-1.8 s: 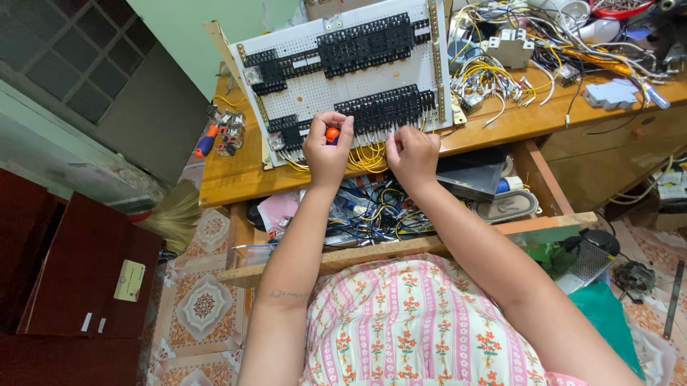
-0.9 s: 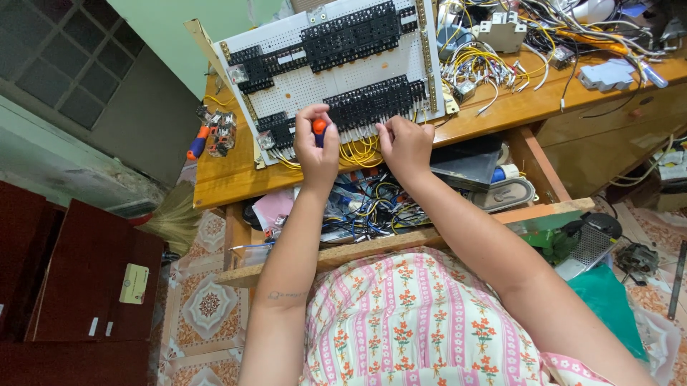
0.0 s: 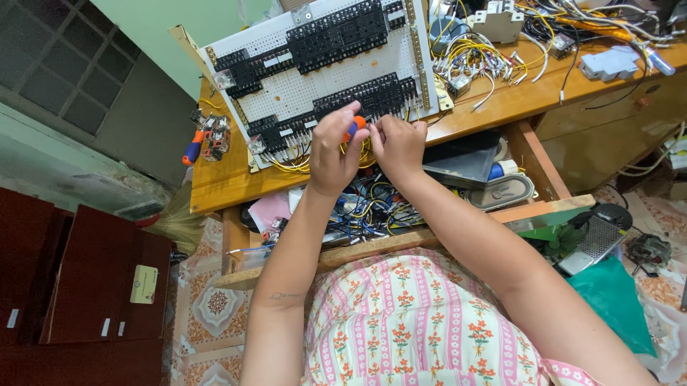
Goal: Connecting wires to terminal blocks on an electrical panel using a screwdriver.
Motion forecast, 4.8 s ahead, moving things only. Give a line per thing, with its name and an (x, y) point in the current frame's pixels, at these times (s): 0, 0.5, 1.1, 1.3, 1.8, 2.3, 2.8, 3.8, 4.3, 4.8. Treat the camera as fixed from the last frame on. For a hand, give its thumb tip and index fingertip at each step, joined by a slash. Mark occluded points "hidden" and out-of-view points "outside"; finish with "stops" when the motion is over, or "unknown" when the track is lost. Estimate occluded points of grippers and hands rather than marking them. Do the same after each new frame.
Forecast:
orange and blue screwdriver: (353, 129) (364, 133) (369, 142) stops
left hand: (367, 130)/(354, 113) (376, 153)/(377, 140) (382, 163)/(389, 148) (382, 162)/(389, 150) (377, 162)/(382, 150) (377, 161)/(382, 147) (381, 161)/(386, 145) (376, 159)/(383, 144) (377, 161)/(389, 149) (374, 159)/(389, 152)

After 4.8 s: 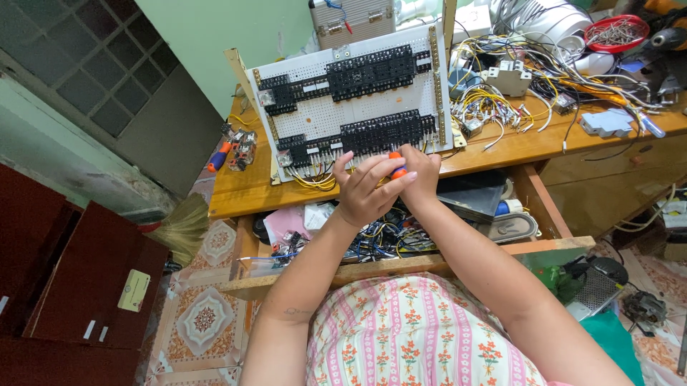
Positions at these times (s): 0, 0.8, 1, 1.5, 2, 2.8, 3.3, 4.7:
left hand: (400, 182)/(416, 177) (399, 180)/(410, 175) (396, 177)/(404, 170) (395, 179)/(406, 169) (398, 179)/(411, 169) (397, 183)/(415, 173) (396, 181)/(409, 173) (393, 176)/(407, 170)

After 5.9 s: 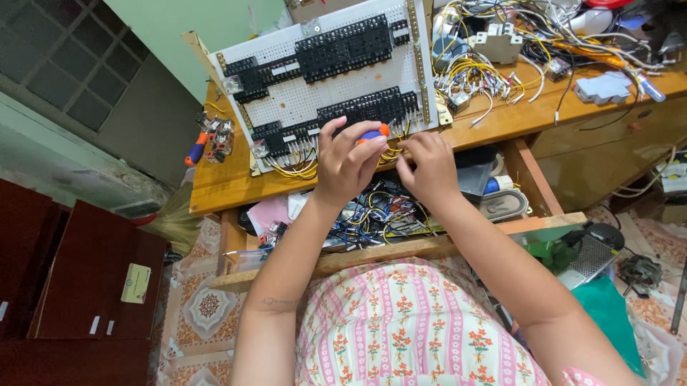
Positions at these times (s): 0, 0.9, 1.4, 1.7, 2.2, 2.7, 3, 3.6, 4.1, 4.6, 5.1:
orange and blue screwdriver: (375, 134) (398, 132) hidden hidden hidden (349, 155) (357, 189) (361, 181) hidden hidden hidden
short blue wire: hidden hidden hidden hidden hidden (375, 194) (380, 180) (391, 155) (395, 150) (396, 160) (399, 166)
short yellow wire: (396, 153) (419, 152) (417, 140) (417, 140) (417, 140) (417, 140) (417, 140) hidden hidden hidden hidden
left hand: (385, 147)/(385, 139) (411, 144)/(398, 143) (406, 131)/(425, 103) (403, 131)/(415, 101) (404, 134)/(413, 106) (367, 156)/(373, 141) (379, 200)/(379, 196) (381, 176)/(383, 171) (375, 170)/(374, 166) (376, 173)/(375, 172) (381, 177)/(379, 177)
right hand: (400, 159)/(400, 148) (409, 153)/(413, 148) (393, 180)/(407, 187) (403, 203)/(400, 200) (393, 203)/(398, 203) (381, 198)/(379, 187) (389, 181)/(387, 169) (405, 127)/(394, 122) (404, 122)/(406, 114) (400, 130)/(405, 126) (399, 134)/(399, 131)

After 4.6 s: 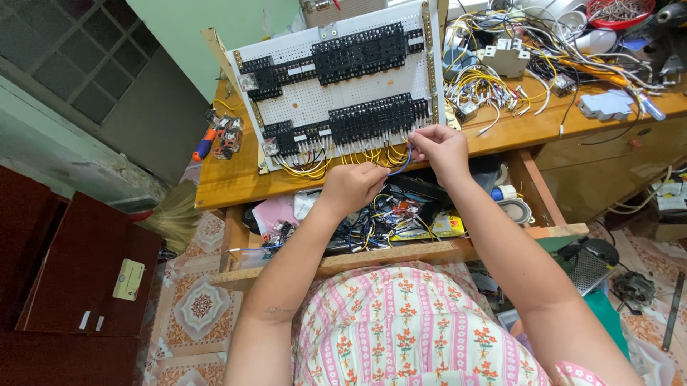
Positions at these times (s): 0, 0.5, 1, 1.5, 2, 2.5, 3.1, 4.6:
left hand: (385, 176)/(384, 175) (390, 180)/(388, 180) (391, 182)/(389, 180) (391, 181)/(390, 181) (391, 181)/(390, 181) (392, 183)/(390, 181) (389, 180)/(390, 178) (414, 134)/(409, 121)

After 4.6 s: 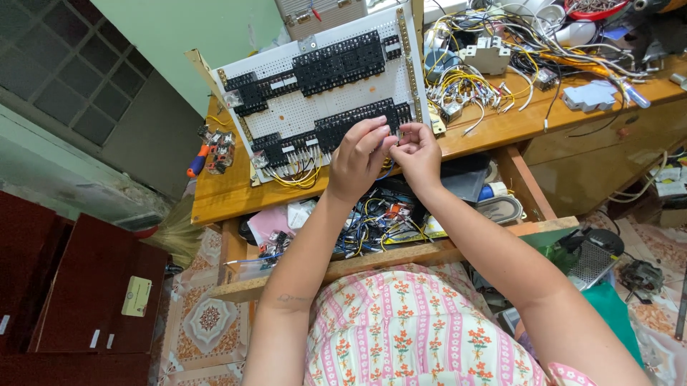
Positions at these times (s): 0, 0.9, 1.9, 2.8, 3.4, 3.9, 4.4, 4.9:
left hand: (395, 137)/(387, 125) (397, 165)/(414, 152) (402, 174)/(414, 160) (402, 176)/(415, 165) (398, 171)/(413, 159) (394, 167)/(411, 155) (396, 166)/(407, 160) (399, 174)/(410, 169)

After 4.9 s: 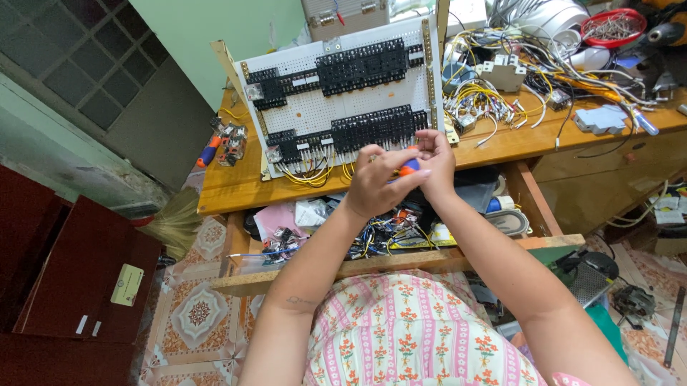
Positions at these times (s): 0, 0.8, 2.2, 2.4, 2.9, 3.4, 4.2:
orange and blue screwdriver: (409, 165) (356, 142) (372, 151) (372, 152) (380, 156) stops
left hand: (417, 179)/(429, 175) (357, 145)/(352, 133) (376, 169)/(385, 155) (378, 170)/(383, 157) (395, 175)/(395, 159) (389, 174)/(404, 156) (391, 172)/(395, 155)
right hand: (411, 154)/(420, 134) (383, 186)/(382, 179) (386, 157)/(383, 163) (385, 155)/(382, 165) (388, 155)/(383, 163) (386, 155)/(389, 159) (384, 154)/(383, 157)

